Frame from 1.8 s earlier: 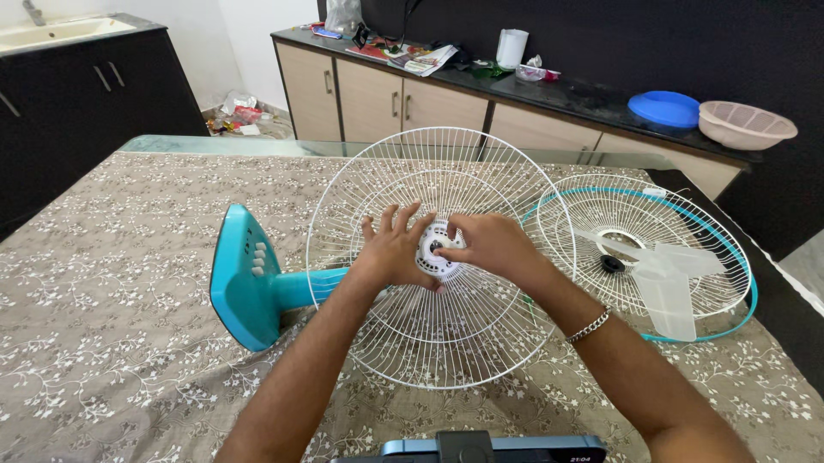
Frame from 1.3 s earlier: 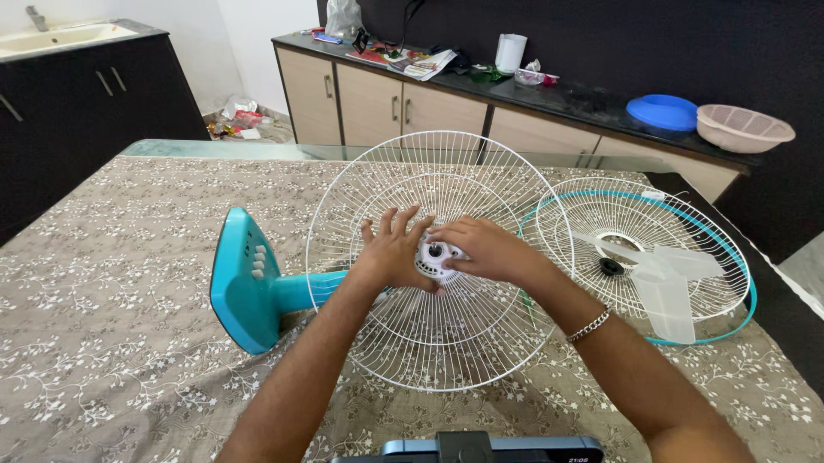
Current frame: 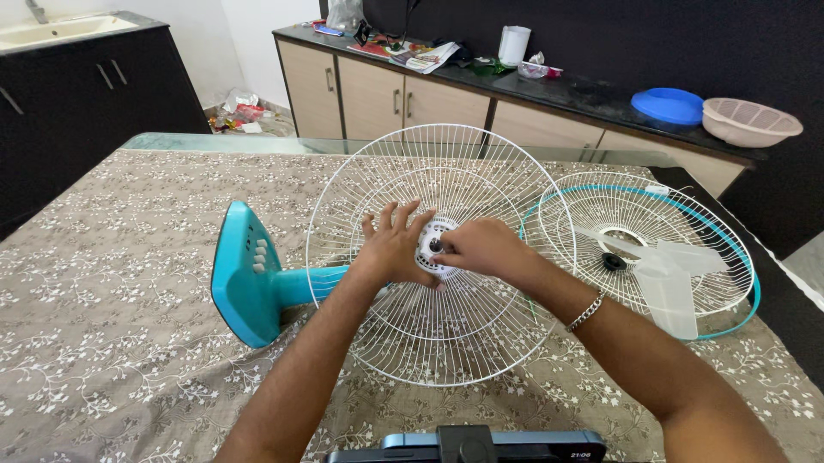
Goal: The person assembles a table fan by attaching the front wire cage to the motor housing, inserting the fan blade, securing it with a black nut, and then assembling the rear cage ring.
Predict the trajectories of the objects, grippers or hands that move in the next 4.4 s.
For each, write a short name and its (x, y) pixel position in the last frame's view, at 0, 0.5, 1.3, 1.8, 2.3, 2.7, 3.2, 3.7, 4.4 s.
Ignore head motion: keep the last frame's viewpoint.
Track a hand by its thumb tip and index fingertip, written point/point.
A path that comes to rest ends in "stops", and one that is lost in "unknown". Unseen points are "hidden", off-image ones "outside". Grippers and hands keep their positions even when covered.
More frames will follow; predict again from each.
right hand: (438, 261)/(456, 256) (444, 272)/(428, 238) (454, 268)/(426, 238) (426, 268)/(435, 227) (449, 267)/(450, 232) (436, 271)/(461, 250) (458, 262)/(435, 232) (428, 268)/(453, 249) (457, 259)/(434, 232)

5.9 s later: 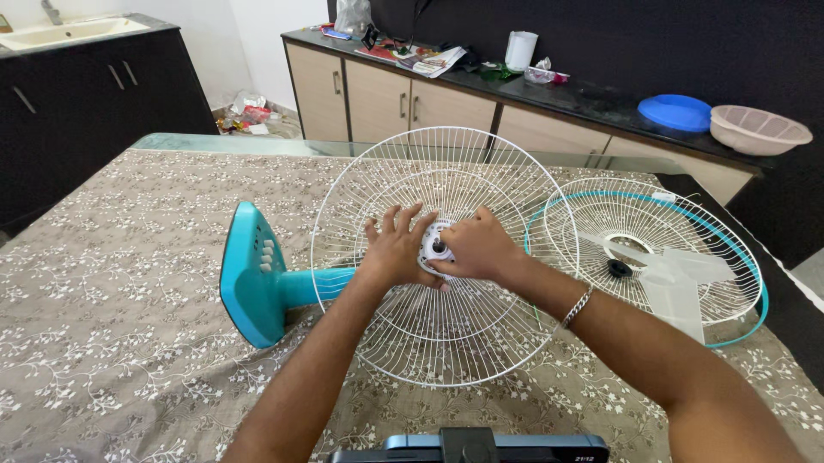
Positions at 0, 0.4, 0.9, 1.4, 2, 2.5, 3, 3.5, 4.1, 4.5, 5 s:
right hand: (432, 267)/(456, 248) (432, 263)/(460, 241) (439, 266)/(457, 240) (453, 265)/(447, 231) (428, 260)/(459, 244) (457, 264)/(450, 236) (460, 257)/(439, 229) (451, 264)/(458, 238) (452, 259)/(443, 229) (451, 265)/(451, 237) (443, 272)/(455, 250)

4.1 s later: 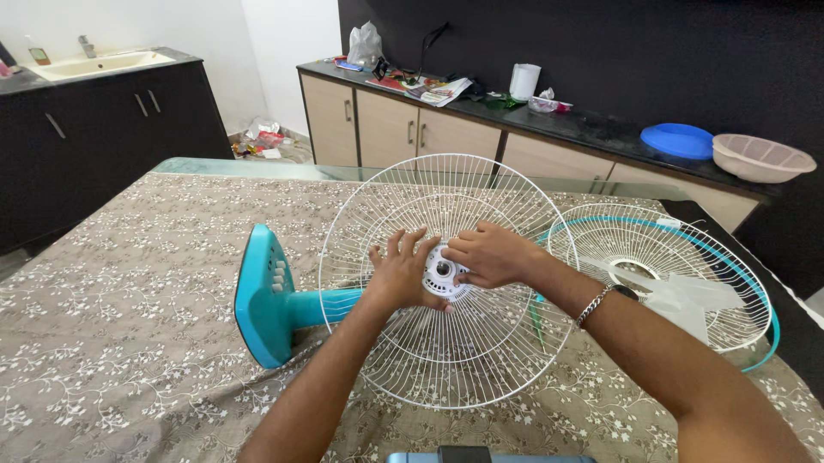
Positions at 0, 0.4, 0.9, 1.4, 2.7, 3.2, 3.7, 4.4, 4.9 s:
teal table fan with white wire cage: (434, 279) (433, 281) (434, 281) (436, 282) (435, 287) (433, 287) (425, 264) stops
left hand: (448, 319)/(434, 238) (448, 324)/(435, 241) (449, 325)/(437, 240) (445, 327)/(437, 243) (445, 333)/(439, 250) (337, 238)/(335, 235) (319, 234)/(332, 237) (336, 230)/(342, 235) (335, 232)/(344, 231)
right hand: (456, 284)/(447, 254) (455, 290)/(455, 262) (447, 297)/(459, 275) (439, 293)/(460, 280) (460, 288)/(484, 266) (562, 316)/(544, 321) (557, 278)/(536, 282) (584, 278)/(580, 287) (671, 313)/(725, 317)

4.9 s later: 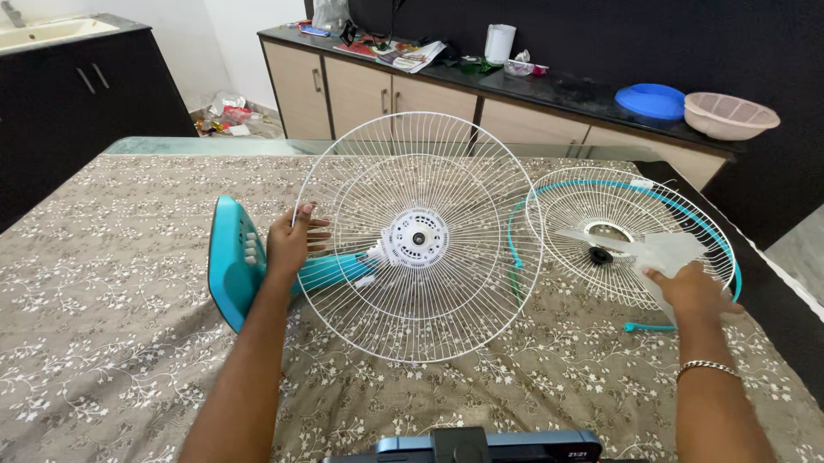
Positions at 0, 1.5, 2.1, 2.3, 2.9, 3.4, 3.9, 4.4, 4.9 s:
translucent three-wing fan blade: (646, 252) (423, 246) (420, 246) (420, 245) (419, 243) (417, 244) (421, 244) stops
black blade nut: (600, 256) (600, 256) (600, 256) (600, 256) (598, 254) (602, 217) (462, 223) (420, 245) (422, 243)
left hand: (306, 207)/(317, 206) (408, 244)/(409, 243) (412, 236)/(412, 237) (413, 238)/(410, 239) (408, 244)/(372, 217) (391, 243)/(381, 222) (437, 260)/(437, 214) (427, 262)/(420, 237) (430, 258)/(418, 235)
right hand: (643, 273)/(693, 274) (452, 248)/(457, 237) (459, 245)/(465, 227) (508, 221)/(514, 215) (583, 265)/(598, 242) (591, 216)/(596, 220) (466, 224)/(469, 216) (447, 231)/(458, 218) (453, 273)/(472, 260)

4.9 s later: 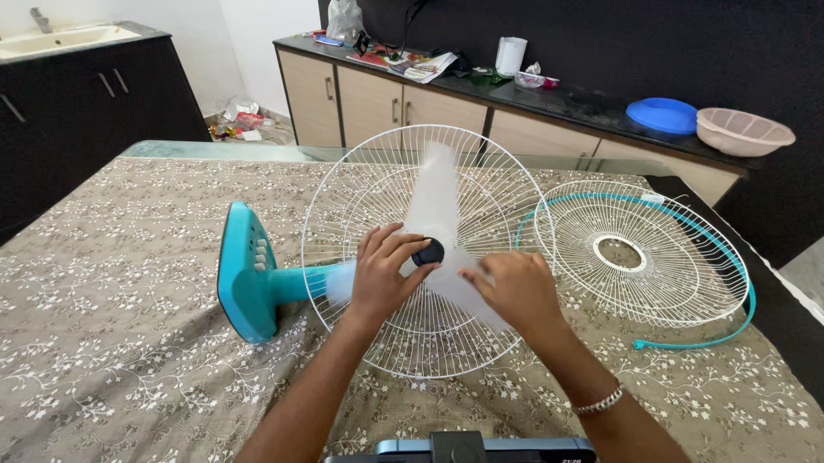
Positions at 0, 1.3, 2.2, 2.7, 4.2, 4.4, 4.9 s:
left hand: (436, 267)/(424, 244) (438, 272)/(434, 248) (452, 254)/(437, 245) (433, 270)/(432, 249) (433, 268)/(435, 253) (419, 272)/(427, 247) (433, 265)/(419, 235)
right hand: (458, 283)/(477, 270) (462, 333)/(464, 318) (466, 301)/(468, 289) (468, 396)/(462, 375) (449, 228)/(451, 199) (451, 227)/(461, 199) (450, 230)/(460, 200)

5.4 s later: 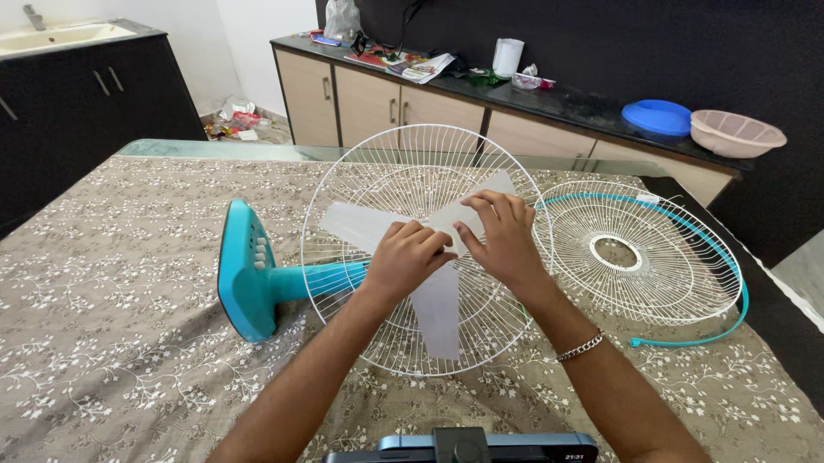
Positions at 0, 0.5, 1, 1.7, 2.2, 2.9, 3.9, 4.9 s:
left hand: (454, 257)/(444, 246) (422, 269)/(423, 247) (443, 259)/(435, 243) (426, 268)/(440, 244) (432, 262)/(420, 249) (438, 260)/(425, 231) (442, 257)/(415, 248) (441, 248)/(413, 255)
right hand: (457, 229)/(466, 203) (451, 231)/(459, 208) (457, 233)/(459, 212) (451, 257)/(461, 226) (446, 263)/(469, 209) (455, 251)/(465, 217) (463, 241)/(476, 202) (389, 292)/(382, 302)

